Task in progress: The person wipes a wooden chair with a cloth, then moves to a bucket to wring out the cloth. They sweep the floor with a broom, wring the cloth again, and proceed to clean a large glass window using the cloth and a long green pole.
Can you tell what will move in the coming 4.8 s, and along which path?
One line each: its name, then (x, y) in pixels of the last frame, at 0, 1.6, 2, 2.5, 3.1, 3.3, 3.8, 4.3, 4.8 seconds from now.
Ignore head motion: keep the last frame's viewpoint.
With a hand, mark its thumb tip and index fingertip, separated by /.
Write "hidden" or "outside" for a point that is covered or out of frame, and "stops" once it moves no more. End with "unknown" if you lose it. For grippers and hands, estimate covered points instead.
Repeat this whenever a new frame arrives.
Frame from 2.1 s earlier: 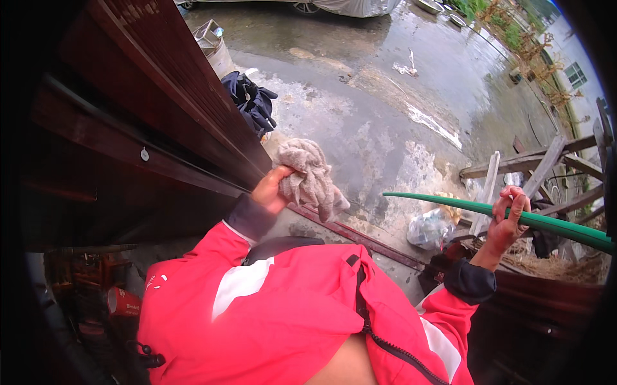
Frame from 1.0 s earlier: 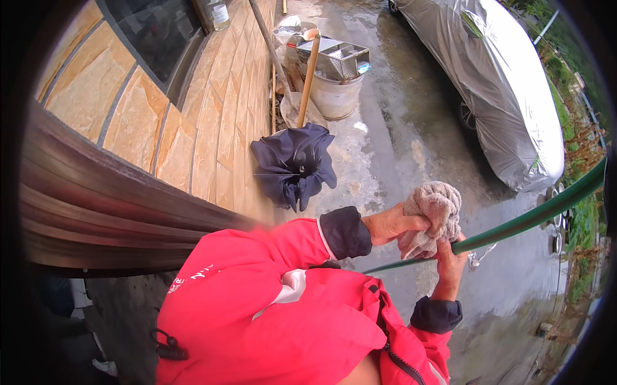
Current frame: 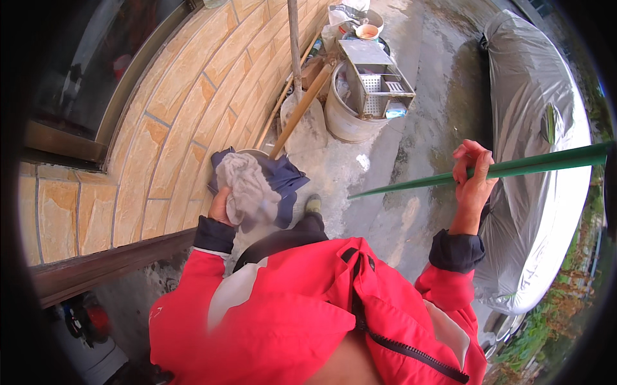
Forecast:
grey cloth towel: (248, 189) (154, 219) (181, 216) (64, 134) (96, 31) hidden hidden (174, 14) outside
long green pole: (501, 169) outside outside outside outside outside outside outside outside
yellow wooden handle: (300, 110) (180, 161) (112, 120) stops
left hand: (231, 184)/(247, 175) (156, 210)/(149, 218) (175, 215)/(169, 223) (59, 141)/(51, 149) (100, 39)/(92, 18) unknown
right hand: (489, 155)/(468, 142) outside outside outside outside outside outside outside outside

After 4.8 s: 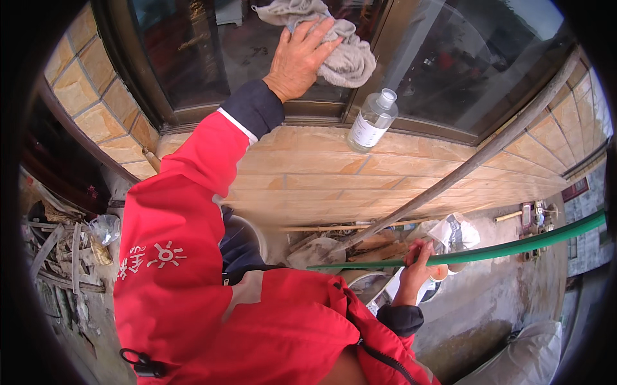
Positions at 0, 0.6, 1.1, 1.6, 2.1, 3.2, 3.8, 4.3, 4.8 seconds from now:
grey cloth towel: (335, 48) (280, 103) (191, 96) (247, 106) (228, 115) outside outside (150, 75) (326, 36)
long green pole: (463, 257) (445, 232) (444, 222) (456, 234) (456, 233) (494, 215) (487, 206) (459, 203) (451, 246)
left hand: (310, 58)/(341, 39) (267, 106)/(277, 82) (201, 93)/(167, 83) (248, 114)/(231, 96) (215, 117)/(215, 101) unknown
right hand: (432, 242)/(416, 240) (415, 223)/(400, 226) (412, 217)/(398, 218) (423, 227)/(409, 229) (422, 228)/(407, 229) (426, 221)/(414, 223) (420, 207)/(408, 211) (409, 201)/(392, 203) (422, 235)/(406, 235)

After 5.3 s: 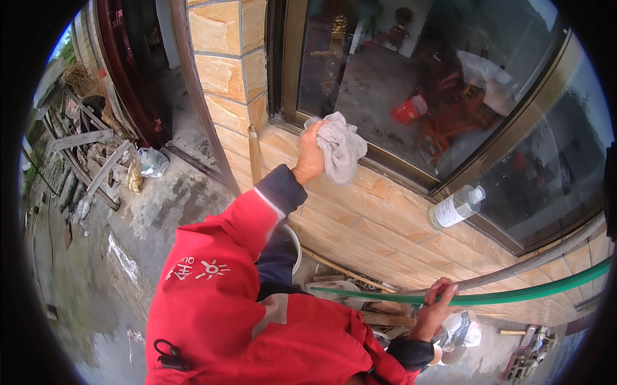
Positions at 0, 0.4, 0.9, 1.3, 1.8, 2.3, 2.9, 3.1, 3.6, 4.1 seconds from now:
grey cloth towel: (338, 145) (294, 74) (282, 90) (282, 109) (305, 85) (287, 10) (282, 76) (278, 92) (280, 99) (280, 130)
long green pole: (472, 299) (469, 270) (450, 268) (447, 258) (455, 256) (475, 220) (461, 237) (458, 246) (446, 254) (458, 263)
left hand: (336, 137)/(335, 123) (282, 75)/(281, 48) (271, 70)/(273, 60) (272, 101)/(274, 92) (285, 65)/(291, 58) outside (273, 58)/(270, 53) (273, 73)/(276, 64) (264, 77)/(267, 70) (268, 122)/(271, 116)
right hand: (457, 285)/(439, 283) (436, 258)/(419, 258) (425, 257)/(410, 255) (415, 251)/(401, 252) (416, 249)/(402, 250) (399, 234)/(387, 235) (405, 236)/(392, 238) (410, 242)/(398, 244) (410, 246)/(399, 246) (421, 257)/(409, 256)

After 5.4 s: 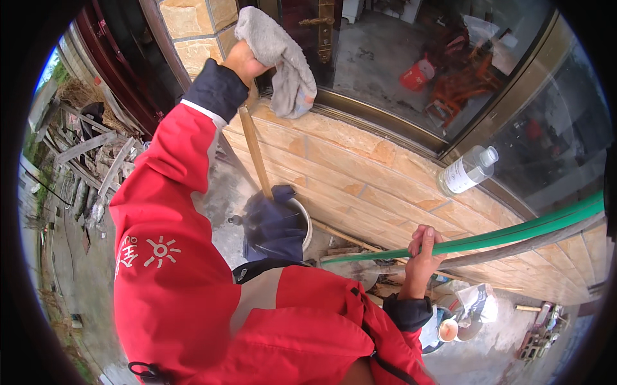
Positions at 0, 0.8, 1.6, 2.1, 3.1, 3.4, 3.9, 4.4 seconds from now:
grey cloth towel: (282, 62) (293, 82) (282, 52) (276, 25) (268, 12) (273, 60) (274, 43) (275, 66)
long green pole: (477, 242) (484, 222) (496, 216) (489, 206) (483, 171) (482, 181) (490, 183) (467, 208)
bronze-framed sliding window pane: (410, 53) (410, 53) (410, 53) (426, 5) (421, 11) stops
left hand: (276, 36)/(284, 30) (263, 52)/(265, 43) (281, 18)/(255, 4) outside outside (273, 42)/(274, 31) (269, 30)/(273, 17) (268, 45)/(270, 33)
right hand: (431, 229)/(421, 228) (413, 220)/(404, 221) (413, 218)/(403, 219) (408, 211)/(399, 213) (390, 188)/(380, 193) (393, 198)/(385, 202) (399, 207)/(391, 211) (395, 205)/(387, 207)

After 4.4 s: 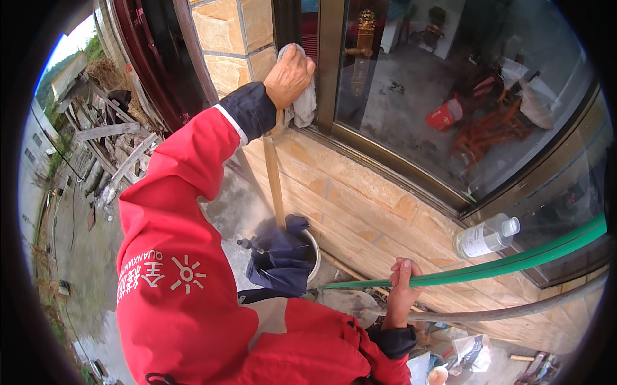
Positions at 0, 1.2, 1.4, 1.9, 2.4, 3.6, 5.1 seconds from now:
grey cloth towel: (302, 96) (301, 73) (299, 105) (305, 24) outside (506, 28) (516, 34)
long green pole: (477, 271) (542, 207) (562, 207) (577, 194) (490, 106) (446, 175) (473, 158)
left hand: (298, 72)/(301, 59) (295, 53)/(296, 45) (296, 78)/(296, 73) outside unknown
right hand: (406, 260)/(397, 260) (410, 247)/(402, 247) (414, 248)/(404, 247) (430, 255)/(426, 245) (410, 270)/(436, 226) (423, 229)/(438, 194) (396, 300)/(409, 269)

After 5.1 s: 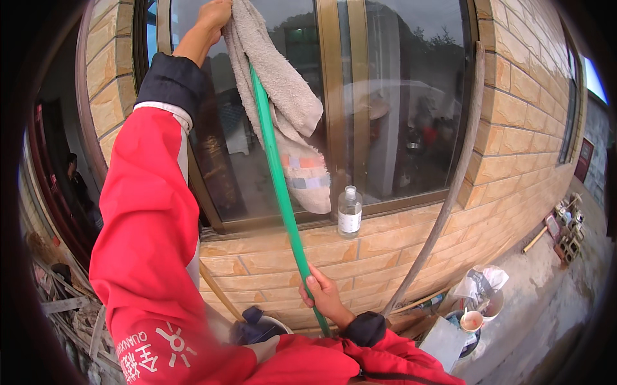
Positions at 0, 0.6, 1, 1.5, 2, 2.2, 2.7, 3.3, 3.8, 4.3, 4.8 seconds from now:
grey cloth towel: (278, 101) (236, 102) (253, 102) (281, 94) (303, 34) outside outside outside outside outside outside
long green pole: (280, 183) (286, 195) (285, 204) (302, 193) (312, 156) (296, 134) (305, 99) (268, 112) (331, 102) (318, 94) (262, 100)
left hand: (224, 0)/(230, 2) (235, 17)/(225, 20) (253, 13)/(253, 16) (270, 58)/(261, 33) (311, 81)/(295, 58) (293, 36)/(278, 18) (300, 17)/outside (236, 10)/outside (315, 17)/outside (315, 2)/outside (250, 16)/outside
right hand: (308, 277)/(302, 258) (312, 289)/(305, 271) (311, 288)/(304, 271) (313, 244)/(309, 228) (313, 199)/(315, 182) (313, 258)/(318, 237) (309, 170)/(318, 146) (309, 202)/(308, 175) (359, 245)/(365, 214) (329, 203)/(340, 172) (291, 200)/(296, 168)

